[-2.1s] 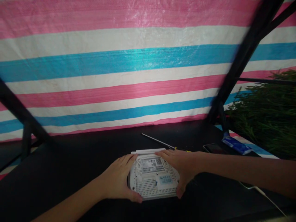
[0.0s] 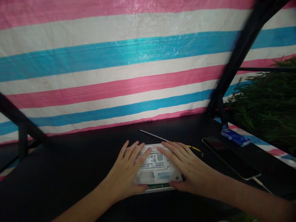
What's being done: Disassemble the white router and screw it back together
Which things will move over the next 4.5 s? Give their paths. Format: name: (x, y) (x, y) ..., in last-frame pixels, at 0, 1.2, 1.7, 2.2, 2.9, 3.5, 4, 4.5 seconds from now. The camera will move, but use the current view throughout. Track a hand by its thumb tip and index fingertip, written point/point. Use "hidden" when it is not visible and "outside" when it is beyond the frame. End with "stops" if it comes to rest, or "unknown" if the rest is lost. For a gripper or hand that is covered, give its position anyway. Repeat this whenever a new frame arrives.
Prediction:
left hand: (146, 188)/(151, 149) (138, 186)/(146, 151) (138, 183)/(148, 149) (141, 188)/(150, 149) (138, 192)/(138, 149) (139, 193)/(138, 151) (165, 193)/(160, 152) (160, 198)/(150, 150)
right hand: (172, 181)/(159, 148) (185, 193)/(166, 145) (186, 192)/(167, 144) (184, 189)/(167, 143) (180, 193)/(165, 147) (177, 190)/(165, 147) (176, 191)/(164, 148) (163, 146)/(163, 131)

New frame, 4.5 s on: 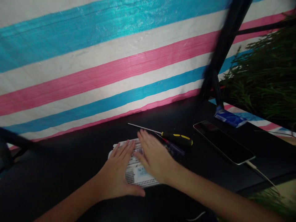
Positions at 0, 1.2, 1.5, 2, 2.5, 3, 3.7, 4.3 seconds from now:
white vented router cover: (137, 165) (133, 167) (132, 168) (133, 166) (133, 169) (134, 171) (134, 170) (132, 169)
left hand: (141, 197)/(134, 145) (128, 157)/(125, 144) (129, 165)/(126, 145) (127, 202)/(125, 148) (122, 203)/(126, 149) (124, 201)/(126, 149) (125, 203)/(126, 150) (113, 176)/(111, 149)
right hand: (140, 142)/(144, 124) (129, 165)/(133, 142) (130, 165)/(133, 142) (132, 183)/(133, 144) (156, 193)/(140, 146) (156, 193)/(140, 145) (145, 195)/(133, 146) (146, 197)/(130, 146)

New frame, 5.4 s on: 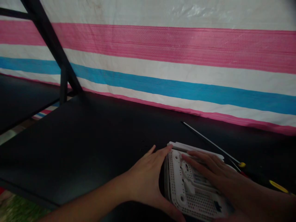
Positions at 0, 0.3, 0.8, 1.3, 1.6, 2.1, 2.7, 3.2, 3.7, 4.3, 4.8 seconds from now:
white vented router cover: (203, 187) (203, 186) (203, 187) (212, 190) (213, 190) (211, 192) (210, 193) (215, 195) stops
left hand: outside/(179, 148) (190, 219)/(175, 149) (190, 221)/(176, 151) (217, 199)/(186, 150) (213, 194)/(189, 151) outside/(191, 152) outside/(191, 156) outside/(195, 154) outside/(190, 153) outside/(189, 149) outside/(187, 150)
right hand: outside/(185, 158) (210, 221)/(185, 157) (210, 218)/(183, 160) (219, 192)/(205, 159) (217, 192)/(202, 158) (217, 194)/(199, 158) outside/(210, 163) outside/(214, 162) outside/(213, 162) outside/(213, 162) outside/(213, 161)

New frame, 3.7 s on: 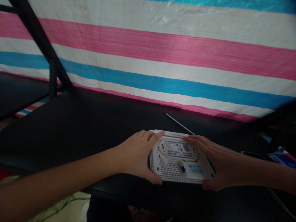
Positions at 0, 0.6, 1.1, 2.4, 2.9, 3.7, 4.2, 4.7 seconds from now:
right hand: (204, 183)/(184, 140) (203, 187)/(183, 141) (202, 188)/(183, 140) (203, 189)/(183, 141) (202, 186)/(184, 142) (202, 186)/(182, 141) (201, 186)/(182, 139) (201, 189)/(182, 138)

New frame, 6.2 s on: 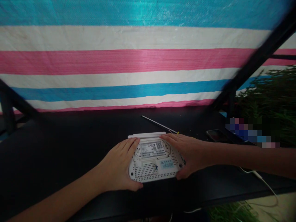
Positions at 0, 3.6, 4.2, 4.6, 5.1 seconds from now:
white vented router cover: (154, 159) (176, 140) (181, 129) (177, 120) (170, 125)
left hand: (139, 188)/(139, 142) (132, 157)/(133, 142) (131, 156)/(131, 139) stops
right hand: (180, 181)/(160, 136) (165, 177)/(168, 125) (176, 130)/(171, 122) (167, 118)/(183, 117) (158, 123)/(182, 119)

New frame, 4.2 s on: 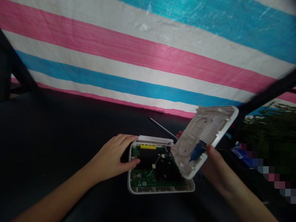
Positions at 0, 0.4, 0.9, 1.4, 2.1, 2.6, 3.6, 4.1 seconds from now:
white vented router cover: (203, 141) (195, 131) (187, 134) (173, 137) (160, 168) (162, 159) (178, 145) (158, 166)
left hand: (137, 159)/(140, 139) (137, 158)/(140, 139) (136, 157)/(139, 137) (135, 156)/(138, 137) (134, 154)/(133, 131) (142, 176)/(136, 131) (133, 152)/(132, 127) (141, 187)/(134, 130)
right hand: (205, 141)/(186, 131) (188, 125)/(198, 128) (176, 128)/(197, 131) (159, 155)/(187, 121) (172, 204)/(155, 142) (174, 193)/(158, 136) (195, 175)/(171, 125) (170, 203)/(155, 144)

